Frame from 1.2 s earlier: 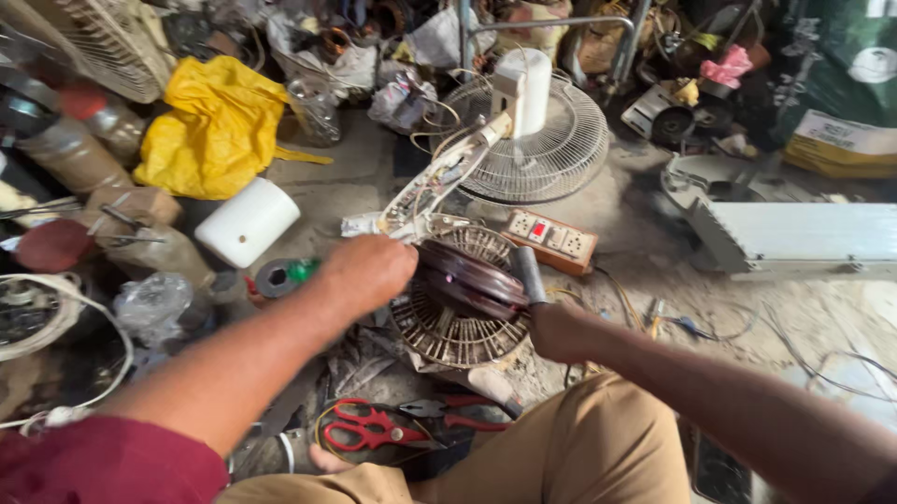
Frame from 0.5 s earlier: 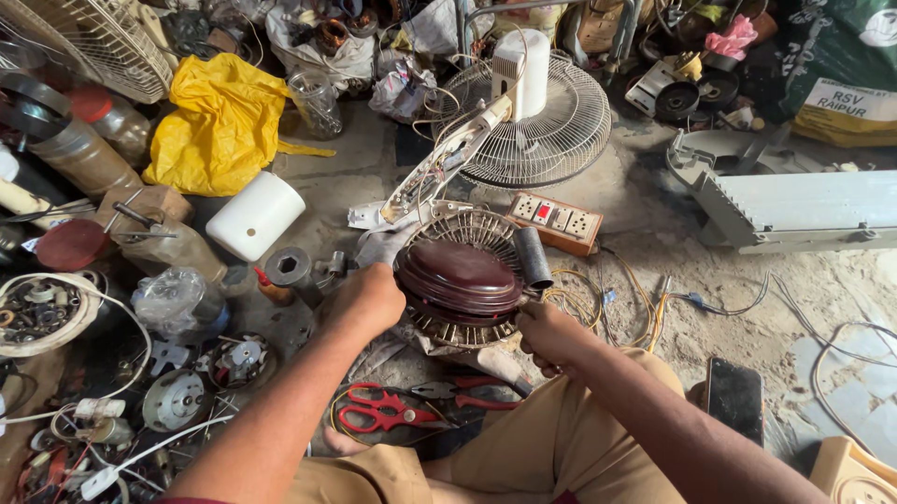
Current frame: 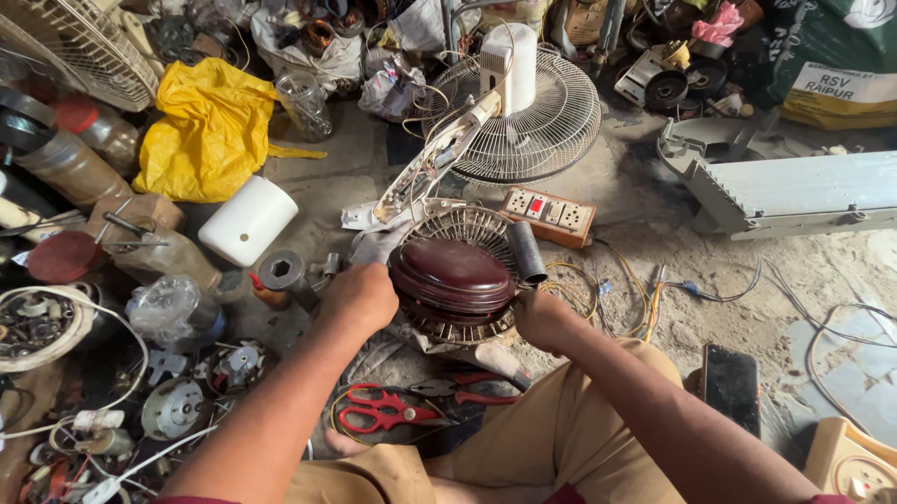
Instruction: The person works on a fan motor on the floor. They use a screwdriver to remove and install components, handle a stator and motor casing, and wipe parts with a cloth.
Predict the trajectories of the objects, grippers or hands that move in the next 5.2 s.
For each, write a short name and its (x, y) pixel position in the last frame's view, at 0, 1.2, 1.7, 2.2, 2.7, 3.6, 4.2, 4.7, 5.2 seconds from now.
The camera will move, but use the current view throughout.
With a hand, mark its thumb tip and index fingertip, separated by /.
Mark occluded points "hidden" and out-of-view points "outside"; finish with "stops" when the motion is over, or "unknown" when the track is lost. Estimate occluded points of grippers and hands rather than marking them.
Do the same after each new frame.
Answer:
maroon fan motor casing: (453, 280) (449, 285) (448, 284) (454, 278) (450, 283) (448, 281) (449, 281) (446, 279) (488, 267)
green-handled screwdriver: hidden hidden (372, 290) (391, 345) (359, 370) (335, 382) stops
yellow-handled screwdriver: (527, 288) hidden hidden hidden hidden (522, 327) (497, 390) (386, 415) (386, 415)
left hand: (376, 288)/(377, 287) (367, 293)/(375, 283) (384, 292)/(373, 308) (397, 289)/(407, 300) (386, 298)/(380, 265) (405, 300)/(372, 270) (392, 265)/(380, 244) (384, 275)/(371, 255) (491, 299)/(436, 238)
right hand: (517, 306)/(516, 309) (539, 322)/(529, 315) (520, 315)/(518, 316) (513, 306)/(514, 305) (512, 312)/(517, 310) (510, 313)/(514, 321) (496, 415)/(496, 401) (488, 271)/(498, 247) (524, 237)/(488, 235)

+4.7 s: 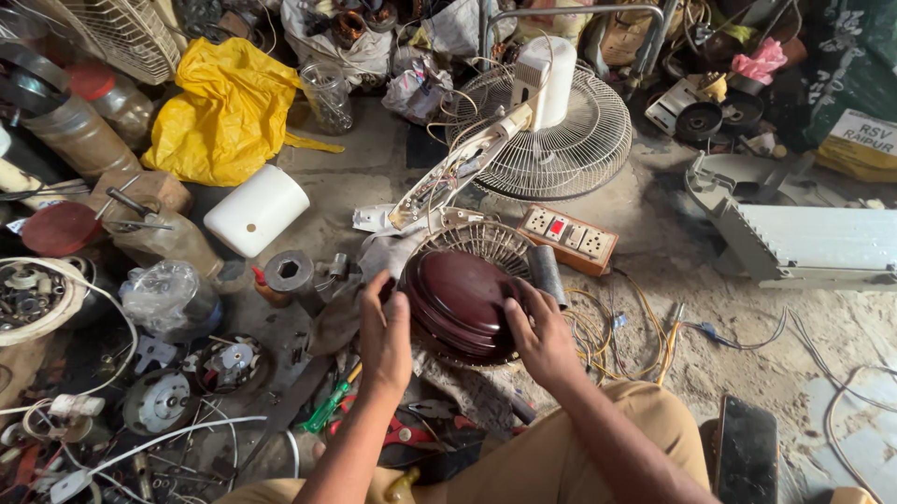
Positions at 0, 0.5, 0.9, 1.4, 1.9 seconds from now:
maroon fan motor casing: (462, 305) (513, 301) (537, 338) (521, 406) (503, 409)
left hand: (399, 296)/(386, 271) (524, 346)/(470, 272) (578, 421)/(550, 344) (540, 435)/(474, 308) (509, 405)/(450, 326)
right hand: (509, 303)/(520, 276) (549, 269)/(509, 261) (554, 313)/(515, 292) (526, 359)/(496, 331) (523, 361)/(479, 341)

